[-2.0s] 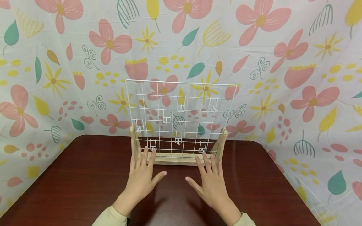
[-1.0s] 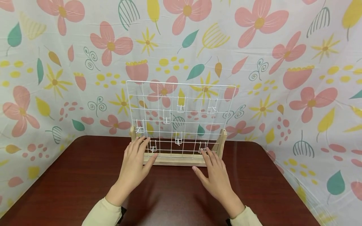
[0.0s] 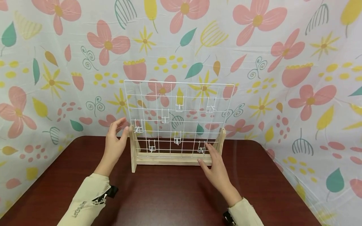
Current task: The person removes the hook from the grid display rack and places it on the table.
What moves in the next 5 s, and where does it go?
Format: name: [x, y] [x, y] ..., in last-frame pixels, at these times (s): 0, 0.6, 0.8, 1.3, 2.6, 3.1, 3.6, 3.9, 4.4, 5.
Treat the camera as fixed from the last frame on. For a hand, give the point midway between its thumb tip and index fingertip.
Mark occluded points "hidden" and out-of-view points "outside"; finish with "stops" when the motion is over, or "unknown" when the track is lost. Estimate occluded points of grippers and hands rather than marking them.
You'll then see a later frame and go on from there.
right hand: [208, 151] [208, 151] [208, 151] [208, 152] [208, 150] [208, 149] [208, 148] [209, 149] [211, 151] [215, 157]

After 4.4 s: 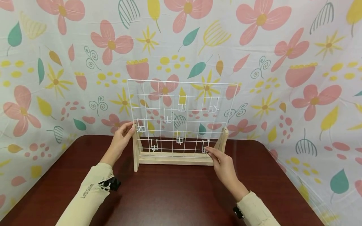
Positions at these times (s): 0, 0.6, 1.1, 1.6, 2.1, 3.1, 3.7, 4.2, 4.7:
white metal display hook: [205, 147] [208, 151] [210, 154] [211, 159] [210, 164] [212, 172] [211, 176] [211, 178] [211, 180]
right hand: [213, 151] [217, 156] [220, 161] [221, 166] [220, 170] [221, 178] [221, 181] [218, 185] [217, 191]

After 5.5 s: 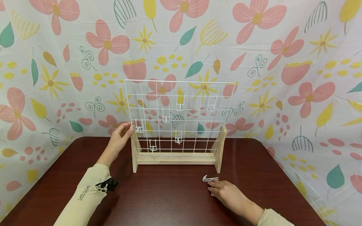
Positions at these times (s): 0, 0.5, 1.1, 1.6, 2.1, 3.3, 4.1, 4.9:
right hand: [215, 192] [216, 191] [216, 183] [216, 170] [217, 157] [222, 128] [222, 112] [219, 106]

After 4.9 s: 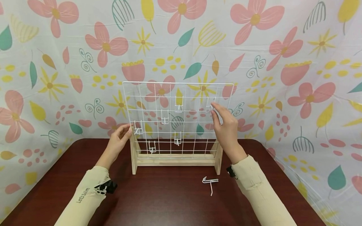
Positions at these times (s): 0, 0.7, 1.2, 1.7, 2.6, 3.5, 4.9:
white metal display hook: [211, 105] [211, 104] [211, 103] [211, 103] [211, 108] [208, 118] [203, 135]
right hand: [218, 107] [216, 108] [216, 106] [216, 106] [216, 112] [213, 124] [211, 143]

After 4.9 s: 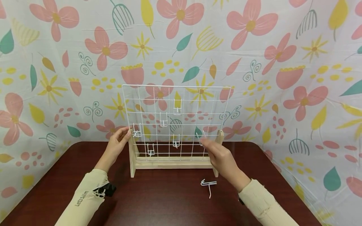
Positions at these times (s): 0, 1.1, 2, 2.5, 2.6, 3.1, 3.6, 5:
white metal display hook: [201, 137] [195, 153] [191, 164] [190, 168] [190, 169] [189, 176] [190, 179] [190, 184]
right hand: [209, 144] [204, 160] [203, 172] [199, 176] [199, 178] [195, 185] [197, 189] [196, 196]

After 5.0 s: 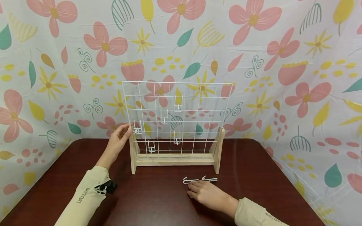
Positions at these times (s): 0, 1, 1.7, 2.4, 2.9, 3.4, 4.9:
right hand: [197, 193] [192, 189] [191, 174] [190, 154] [184, 145] [182, 143] [180, 141]

